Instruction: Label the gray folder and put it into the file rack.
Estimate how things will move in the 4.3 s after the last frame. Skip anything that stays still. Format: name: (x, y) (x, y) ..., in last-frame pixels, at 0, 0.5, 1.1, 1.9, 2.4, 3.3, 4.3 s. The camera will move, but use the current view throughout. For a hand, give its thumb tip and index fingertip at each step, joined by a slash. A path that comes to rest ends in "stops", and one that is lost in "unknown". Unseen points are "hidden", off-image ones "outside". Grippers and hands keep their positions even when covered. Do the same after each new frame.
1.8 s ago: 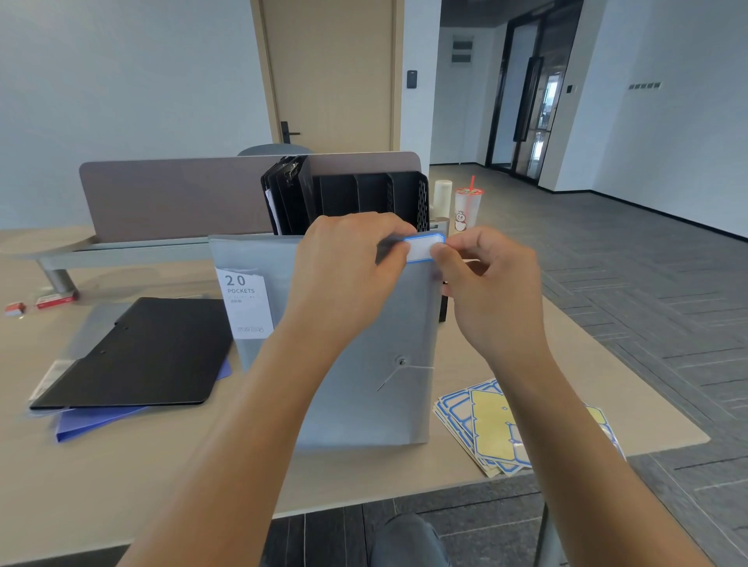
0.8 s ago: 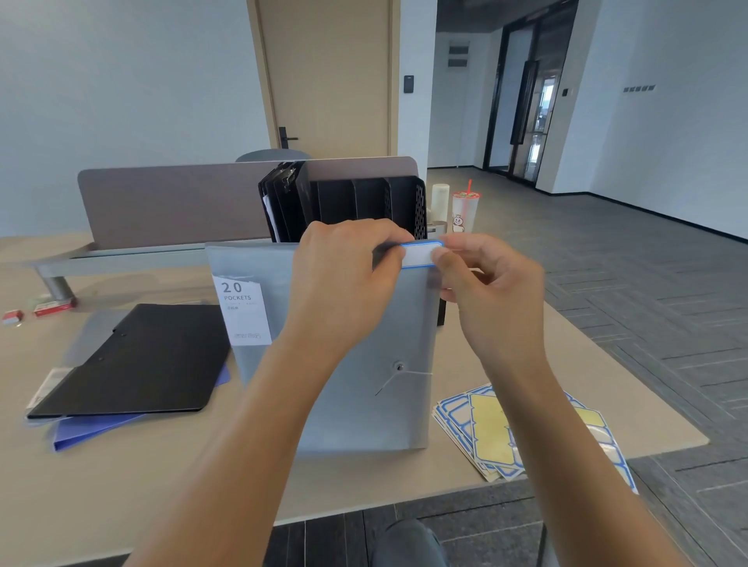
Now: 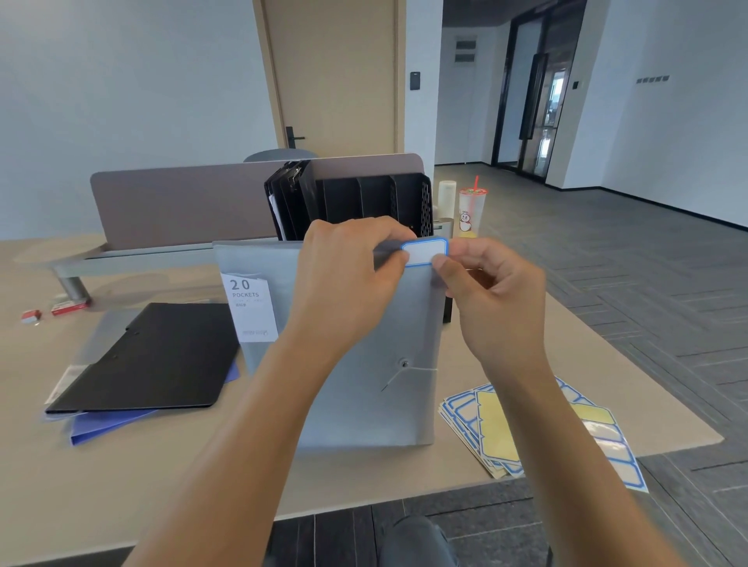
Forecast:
gray translucent folder: (348, 354) (347, 356) (349, 358) (332, 339) (342, 332) (378, 233) (347, 207)
white label with blue border: (424, 251) (425, 253) (429, 257) (414, 247) (415, 244) (423, 141) (364, 138)
left hand: (399, 250)/(414, 242) (394, 244)/(415, 240) (406, 249)/(418, 247) (279, 316)/(233, 275) (309, 327)/(264, 283) (335, 314)/(313, 283) (323, 278)/(279, 256)
right hand: (443, 259)/(442, 254) (443, 254)/(438, 251) (450, 263)/(441, 256) (406, 303)/(403, 299) (402, 355)/(399, 341) (415, 259)/(419, 260) (368, 222)/(380, 215)

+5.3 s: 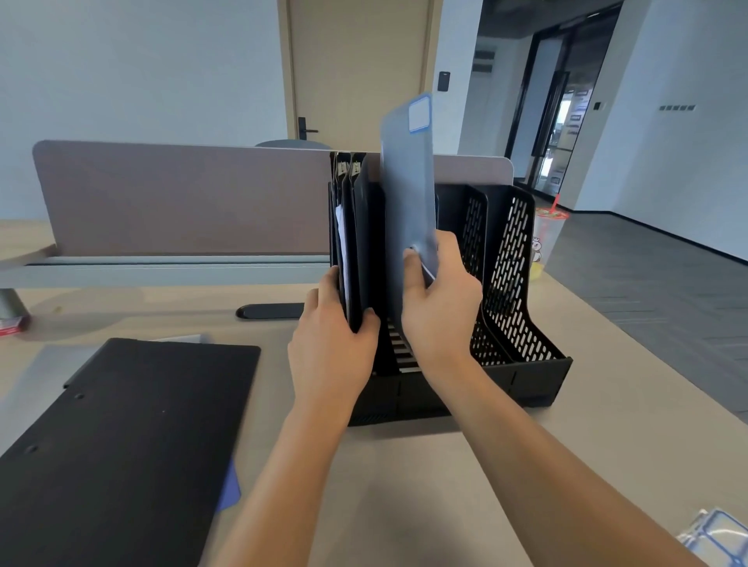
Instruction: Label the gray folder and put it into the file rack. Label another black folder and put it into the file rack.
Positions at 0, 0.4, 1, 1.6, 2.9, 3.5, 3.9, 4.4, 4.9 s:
gray translucent folder: (408, 210) (403, 228) (398, 259) (399, 256) (415, 277) stops
black folder: (129, 450) (129, 450) (129, 450) (129, 450) (113, 448) (138, 444) (183, 548) outside outside
white label with blue border: (420, 113) (410, 145) (405, 204) (404, 205) (415, 207) (415, 207) hidden hidden hidden
left hand: (371, 305)/(341, 268) (374, 304)/(343, 265) (370, 303)/(340, 268) (370, 304)/(339, 268) outside/(71, 508) outside/(60, 536) outside outside outside
right hand: (415, 249)/(424, 239) (403, 263)/(412, 250) (396, 316)/(404, 284) (390, 332)/(410, 284) outside/(258, 503) outside/(164, 510) outside outside outside

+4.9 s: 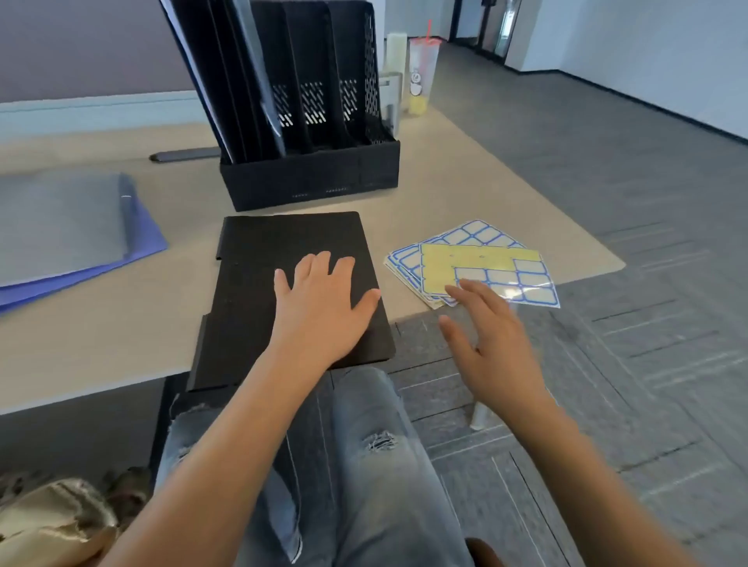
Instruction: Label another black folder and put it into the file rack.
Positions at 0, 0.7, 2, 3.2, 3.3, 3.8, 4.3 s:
white label with blue border: hidden (536, 255) (516, 191) (467, 212) (468, 212) (474, 221) (476, 221)
yellow sheet of blue-bordered labels: (487, 272) (493, 278) (483, 250) (443, 279) (448, 274) (446, 264) (448, 274)
left hand: (372, 286)/(348, 254) (490, 278)/(476, 267) (494, 193)/(496, 200) (439, 223)/(453, 215) (442, 225)/(452, 215) (461, 217)/(458, 230) (448, 228)/(440, 236)
right hand: (445, 318)/(448, 291) (545, 289)/(558, 274) (545, 217)/(551, 197) (462, 237)/(477, 196) (465, 233)/(480, 195) (469, 228)/(478, 215) (478, 226)/(478, 223)

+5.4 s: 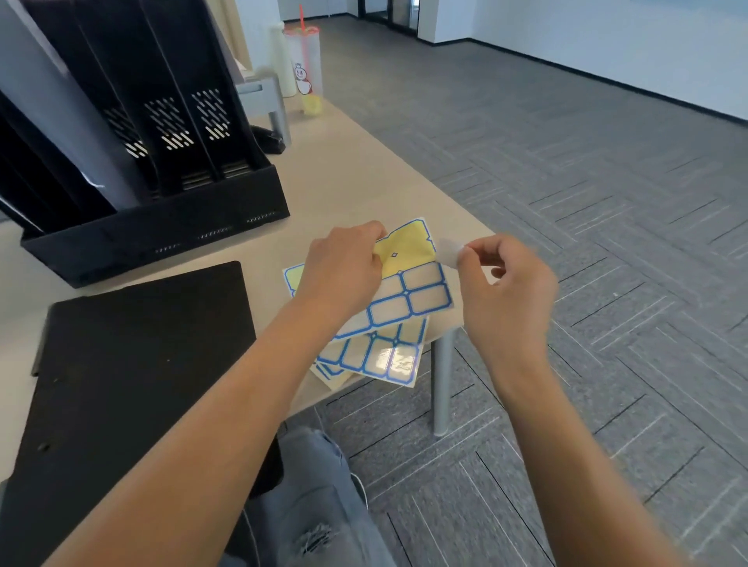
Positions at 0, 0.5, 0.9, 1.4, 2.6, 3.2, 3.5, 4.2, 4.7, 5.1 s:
black folder: (140, 386) (140, 386) (140, 386) (140, 386) (152, 385) (25, 296) outside outside outside outside
white label with blue border: (450, 253) (412, 263) (303, 299) (131, 370) (159, 344) (36, 178) outside outside (18, 81) (3, 72)
yellow sheet of blue-bordered labels: (383, 284) (249, 361) stops
left hand: (364, 250)/(381, 235) (390, 276)/(404, 258) (302, 318)/(306, 300) (101, 387)/(110, 372) (27, 343)/outside outside outside outside outside outside
right hand: (472, 248)/(464, 252) (427, 259)/(420, 262) (326, 307)/(297, 302) (156, 358)/(160, 350) (176, 338)/(176, 343) (73, 179)/(69, 187) (20, 148)/(8, 159) (23, 144)/(20, 151) (58, 67)/(60, 88) (40, 55)/(49, 83)

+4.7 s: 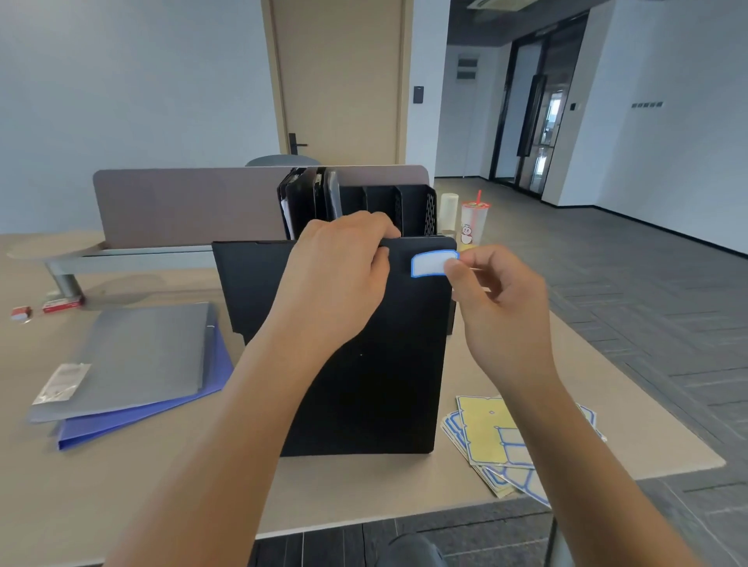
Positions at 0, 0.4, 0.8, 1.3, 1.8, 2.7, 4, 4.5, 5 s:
black folder: (348, 354) (354, 356) (358, 356) (361, 361) stops
left hand: (379, 241)/(396, 229) (379, 248)/(411, 225) (411, 250)/(418, 227) (413, 244)/(415, 227) (415, 241)/(414, 228) (413, 244)/(415, 231) (407, 245)/(416, 227) (407, 241)/(416, 230) (409, 238)/(416, 233)
right hand: (455, 261)/(450, 268) (453, 256)/(449, 267) (451, 250)/(449, 258) (452, 251)/(446, 256) (450, 252)/(447, 260) (449, 250)/(450, 260) (456, 263)/(466, 247) (460, 253)/(455, 246) (460, 248)/(451, 250)

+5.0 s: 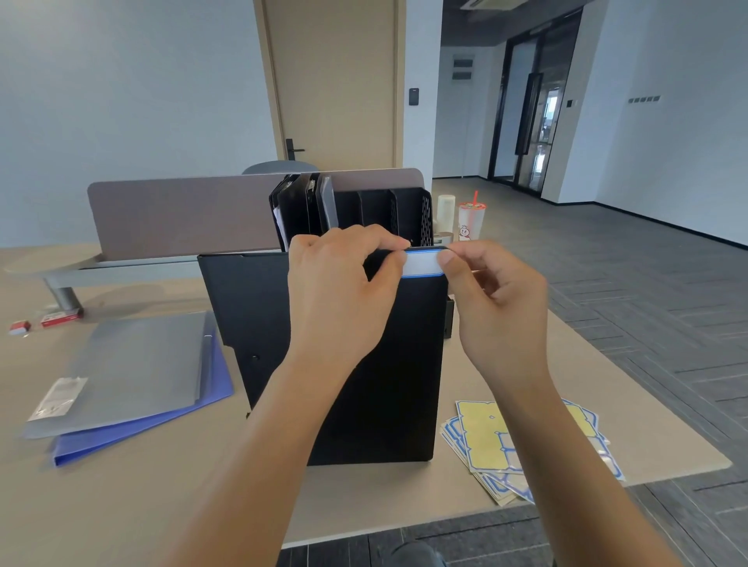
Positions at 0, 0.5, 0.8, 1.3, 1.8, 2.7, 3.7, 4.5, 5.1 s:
gray translucent folder: (328, 205) (328, 205) (328, 205) (328, 205) (328, 205) (328, 205) (291, 219) (273, 220) (284, 230)
black folder: (353, 374) (349, 374) (352, 378) (348, 381) (346, 379) (418, 227) (347, 218) (338, 239) (328, 244)
white label with blue border: (423, 263) (423, 262) (424, 268) (424, 267) (425, 268) (472, 149) (358, 144) (341, 197) hidden
left hand: (397, 245)/(405, 239) (393, 263)/(400, 238) (402, 251)/(405, 246) (394, 268)/(402, 243) (394, 275)/(401, 243) (347, 279)/(314, 251) (337, 276)/(290, 230) (331, 276)/(286, 230) (332, 283)/(294, 235)
right hand: (451, 254)/(441, 255) (444, 268)/(442, 253) (442, 259)/(440, 262) (449, 274)/(442, 260) (414, 356)/(403, 332) (451, 242)/(452, 240) (368, 214)/(369, 203) (344, 254)/(346, 236) (333, 276)/(331, 242)

